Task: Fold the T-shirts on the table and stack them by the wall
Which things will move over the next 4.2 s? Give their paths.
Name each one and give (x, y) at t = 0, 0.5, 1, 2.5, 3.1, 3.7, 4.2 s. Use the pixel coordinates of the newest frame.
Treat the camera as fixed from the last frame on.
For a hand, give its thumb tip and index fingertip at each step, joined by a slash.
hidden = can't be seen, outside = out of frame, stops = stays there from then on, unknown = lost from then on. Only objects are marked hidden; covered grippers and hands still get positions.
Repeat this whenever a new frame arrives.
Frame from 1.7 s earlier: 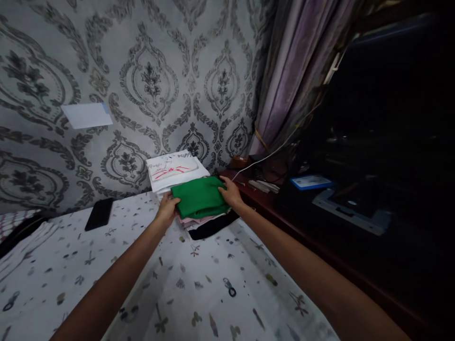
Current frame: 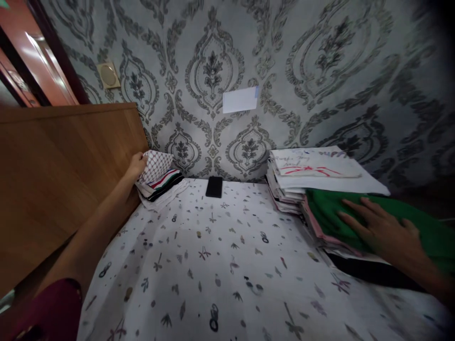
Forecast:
white T-shirt with red lattice pattern: (156, 166) (208, 213) (213, 277) (183, 245) (200, 273) (223, 322) outside
left hand: (149, 158)/(148, 160) (203, 180)/(203, 186) (187, 255)/(183, 256) unknown

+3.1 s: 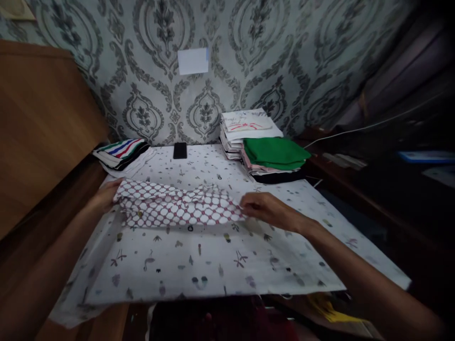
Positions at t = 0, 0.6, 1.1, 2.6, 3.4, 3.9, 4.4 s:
white T-shirt with red lattice pattern: (179, 206) (199, 228) (203, 237) (203, 219) (191, 210) stops
left hand: (131, 188)/(128, 188) (157, 223)/(161, 215) (154, 230)/(161, 217) (173, 192)/(173, 186) (156, 164)/(153, 165) (156, 162)/(154, 163) (152, 183)/(145, 182)
right hand: (240, 209)/(240, 214) (226, 213)/(222, 207) (259, 286)/(256, 290) (217, 150)/(223, 151) (209, 150)/(214, 150) (209, 153)/(210, 151) (225, 174)/(227, 176)

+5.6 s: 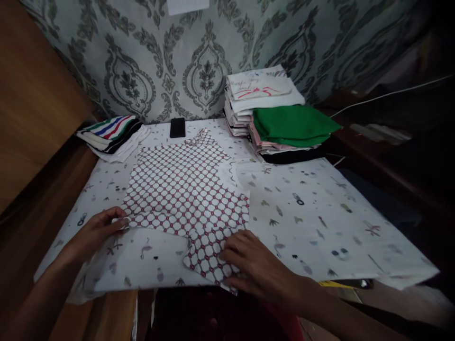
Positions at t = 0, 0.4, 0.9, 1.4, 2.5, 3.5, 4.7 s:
left hand: (132, 219)/(125, 219) (128, 214)/(123, 211) (129, 225)/(126, 220) (128, 233)/(124, 233) (204, 224)/(209, 200) (173, 167)/(168, 155) (155, 197)/(152, 182)
right hand: (223, 277)/(220, 264) (224, 278)/(223, 283) (235, 261)/(240, 263) (244, 257)/(242, 261) (248, 192)/(253, 197) (200, 163)/(200, 154) (208, 154)/(209, 145)

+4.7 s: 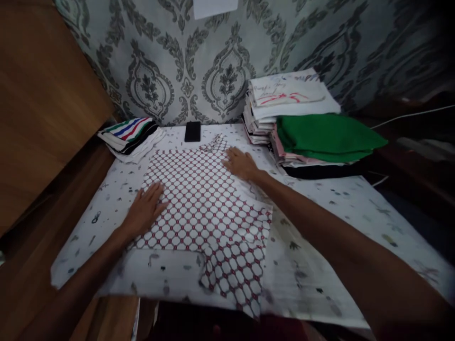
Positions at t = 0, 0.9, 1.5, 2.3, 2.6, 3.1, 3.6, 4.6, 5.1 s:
white T-shirt with red lattice pattern: (200, 204) (200, 204) (200, 204) (202, 201) (200, 204) (194, 214) (196, 217) (195, 211) (195, 212)
left hand: (166, 203)/(164, 186) (178, 194)/(181, 181) (207, 149)/(210, 141) (202, 142)/(201, 142) (173, 151)/(172, 153) (156, 174)/(160, 173) (169, 183)/(172, 177) (237, 198)/(238, 202) (241, 202)/(241, 206)
right hand: (223, 161)/(225, 151) (220, 197)/(213, 190) (239, 164)/(235, 168) unknown

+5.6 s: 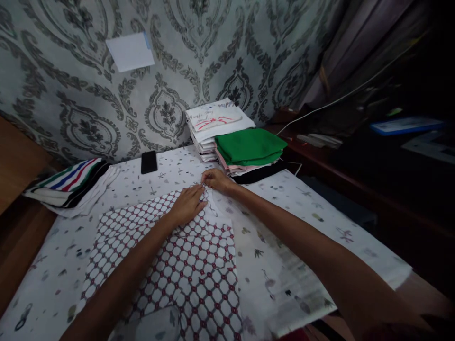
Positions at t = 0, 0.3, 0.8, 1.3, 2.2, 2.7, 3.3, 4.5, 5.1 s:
left hand: (205, 201)/(205, 189) (206, 203)/(205, 192) (131, 219)/(126, 207) (133, 230)/(135, 217) (157, 229)/(149, 228) (106, 234)/(101, 219) (112, 217)/(115, 209) (169, 246)/(169, 217) outside
right hand: (207, 181)/(203, 183) (195, 182)/(189, 179) (189, 194)/(185, 188) (174, 211)/(170, 199) (146, 217)/(145, 221) (144, 228)/(138, 229) (178, 197)/(173, 191) (182, 239)/(175, 219) (252, 318)/(229, 304)

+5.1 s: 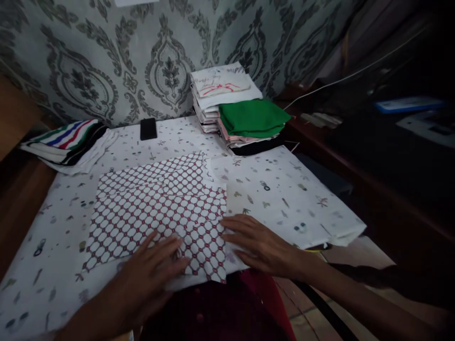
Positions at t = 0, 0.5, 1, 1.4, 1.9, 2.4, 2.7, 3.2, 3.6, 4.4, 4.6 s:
white T-shirt with red lattice pattern: (162, 210) (162, 209) (165, 190) (165, 190) (168, 185) (170, 184) (170, 184) (169, 183) (166, 185) (162, 185) (158, 188)
left hand: (167, 282)/(188, 262) (203, 281)/(204, 278) (181, 160)/(175, 162) (185, 169)/(179, 168) (186, 156)/(184, 159) (189, 160)/(186, 160) (190, 158)/(186, 159) (190, 154)/(188, 159) (187, 164)/(188, 161) (183, 155)/(185, 158) (174, 161)/(176, 162)
right hand: (236, 249)/(219, 239) (233, 205)/(217, 205) (232, 199)/(221, 184) (232, 197)/(221, 185) (233, 195)/(224, 179) (237, 188)/(229, 174) (231, 191)/(225, 176) (231, 191)/(222, 185) (228, 194)/(225, 195) (205, 184)/(202, 186) (184, 176)/(181, 175)

